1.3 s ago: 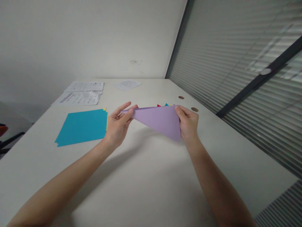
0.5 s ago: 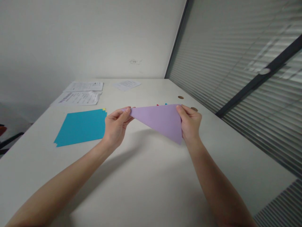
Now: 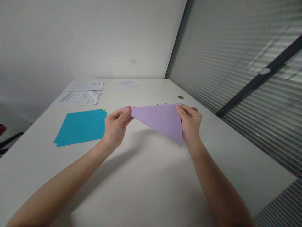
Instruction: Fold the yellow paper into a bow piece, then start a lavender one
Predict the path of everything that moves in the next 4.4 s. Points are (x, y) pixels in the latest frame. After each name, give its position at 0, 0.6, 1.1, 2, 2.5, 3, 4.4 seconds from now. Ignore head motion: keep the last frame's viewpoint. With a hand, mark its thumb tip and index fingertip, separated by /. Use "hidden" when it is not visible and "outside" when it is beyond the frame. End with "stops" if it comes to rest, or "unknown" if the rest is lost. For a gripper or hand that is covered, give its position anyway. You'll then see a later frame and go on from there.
left hand: (131, 109)/(129, 115) (132, 109)/(129, 115) (132, 109)/(129, 115) (133, 110)/(133, 110) (132, 110)/(132, 112) (132, 111)/(133, 112) (127, 109)/(125, 111)

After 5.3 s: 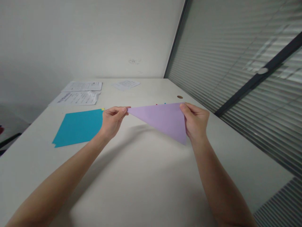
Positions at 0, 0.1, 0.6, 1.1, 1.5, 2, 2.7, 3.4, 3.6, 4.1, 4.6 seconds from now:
lavender paper sheet: (166, 119) (166, 119) (166, 119) (167, 118) (167, 116) (162, 121) (155, 137) (156, 136) (156, 136) (156, 137) (164, 118)
left hand: (127, 109)/(125, 112) (126, 109)/(124, 111) (127, 109)/(125, 112) (127, 110)/(125, 112) (128, 109)/(126, 111) (141, 118)/(134, 103) (151, 124)/(149, 126) (150, 124)/(150, 127) (149, 124)/(149, 127) (150, 126)/(152, 129) (135, 111)/(132, 105)
right hand: (180, 104)/(178, 104) (180, 104)/(178, 104) (181, 104)/(178, 105) (180, 104)/(178, 104) (182, 103)/(180, 104) (171, 109)/(168, 110) (155, 121)/(152, 122) (155, 120)/(153, 123) (156, 120)/(153, 123) (157, 120)/(155, 123) (181, 103)/(179, 105)

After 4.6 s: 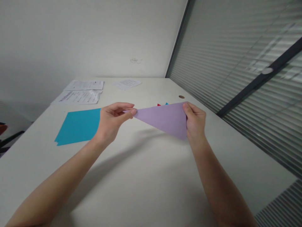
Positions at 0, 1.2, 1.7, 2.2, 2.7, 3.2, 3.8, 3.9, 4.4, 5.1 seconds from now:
left hand: (136, 111)/(133, 105) (126, 104)/(121, 107) (125, 105)/(122, 108) (126, 105)/(122, 108) (126, 105)/(122, 108) (126, 105)/(122, 108) (127, 106)/(124, 108) (127, 106)/(124, 108) (130, 108)/(127, 109) (132, 110)/(129, 110)
right hand: (183, 103)/(180, 105) (179, 105)/(177, 105) (180, 104)/(177, 106) (181, 104)/(177, 110) (181, 104)/(177, 108) (182, 104)/(177, 106) (181, 104)/(178, 108) (181, 104)/(178, 107) (180, 104)/(179, 105) (175, 107)/(174, 106)

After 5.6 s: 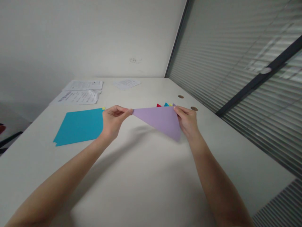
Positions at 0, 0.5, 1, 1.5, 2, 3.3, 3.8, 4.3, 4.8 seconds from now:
lavender paper sheet: (163, 119) (163, 120) (156, 134) (156, 137) (153, 137) stops
left hand: (133, 110)/(128, 112) (133, 111)/(129, 113) (132, 128)/(130, 126) (127, 132)/(132, 133) (124, 133)/(131, 133) (135, 145)/(135, 140) (140, 148)/(139, 136) stops
right hand: (173, 108)/(172, 107) (172, 109)/(171, 108) (159, 122)/(159, 124) (156, 128)/(156, 129) (154, 127)/(154, 128) stops

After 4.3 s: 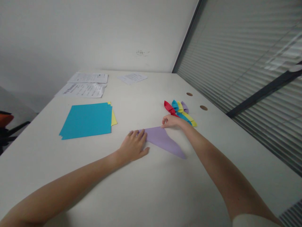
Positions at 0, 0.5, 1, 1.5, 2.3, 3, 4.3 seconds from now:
lavender paper sheet: (160, 137) (160, 138) (160, 138) (158, 132) (159, 132) (158, 138) (159, 137)
right hand: (162, 128)/(163, 125) (162, 128)/(163, 125) (162, 128)/(164, 125) (144, 142)/(144, 137) (134, 154)/(145, 140) (140, 171)/(154, 150) (176, 153)/(173, 153)

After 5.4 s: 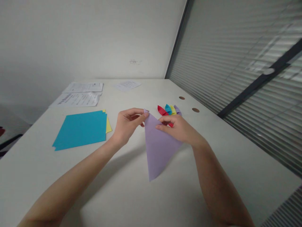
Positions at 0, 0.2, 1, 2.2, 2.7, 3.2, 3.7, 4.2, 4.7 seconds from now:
lavender paper sheet: (159, 144) (154, 131) (168, 116) (168, 115) (168, 116) (161, 121) (160, 130) (160, 130) (162, 127)
left hand: (149, 113)/(147, 113) (139, 107)/(138, 107) (135, 108)/(134, 109) (134, 110)/(132, 110) (137, 111)/(135, 112) (146, 119)/(142, 109) (153, 123)/(151, 125) stops
right hand: (156, 126)/(159, 129) (163, 125)/(166, 124) (180, 103)/(180, 105) (180, 103)/(180, 103) (180, 102)/(179, 103) (166, 111)/(164, 113) (160, 114)/(159, 116) (160, 114)/(159, 115) (164, 111)/(161, 114)

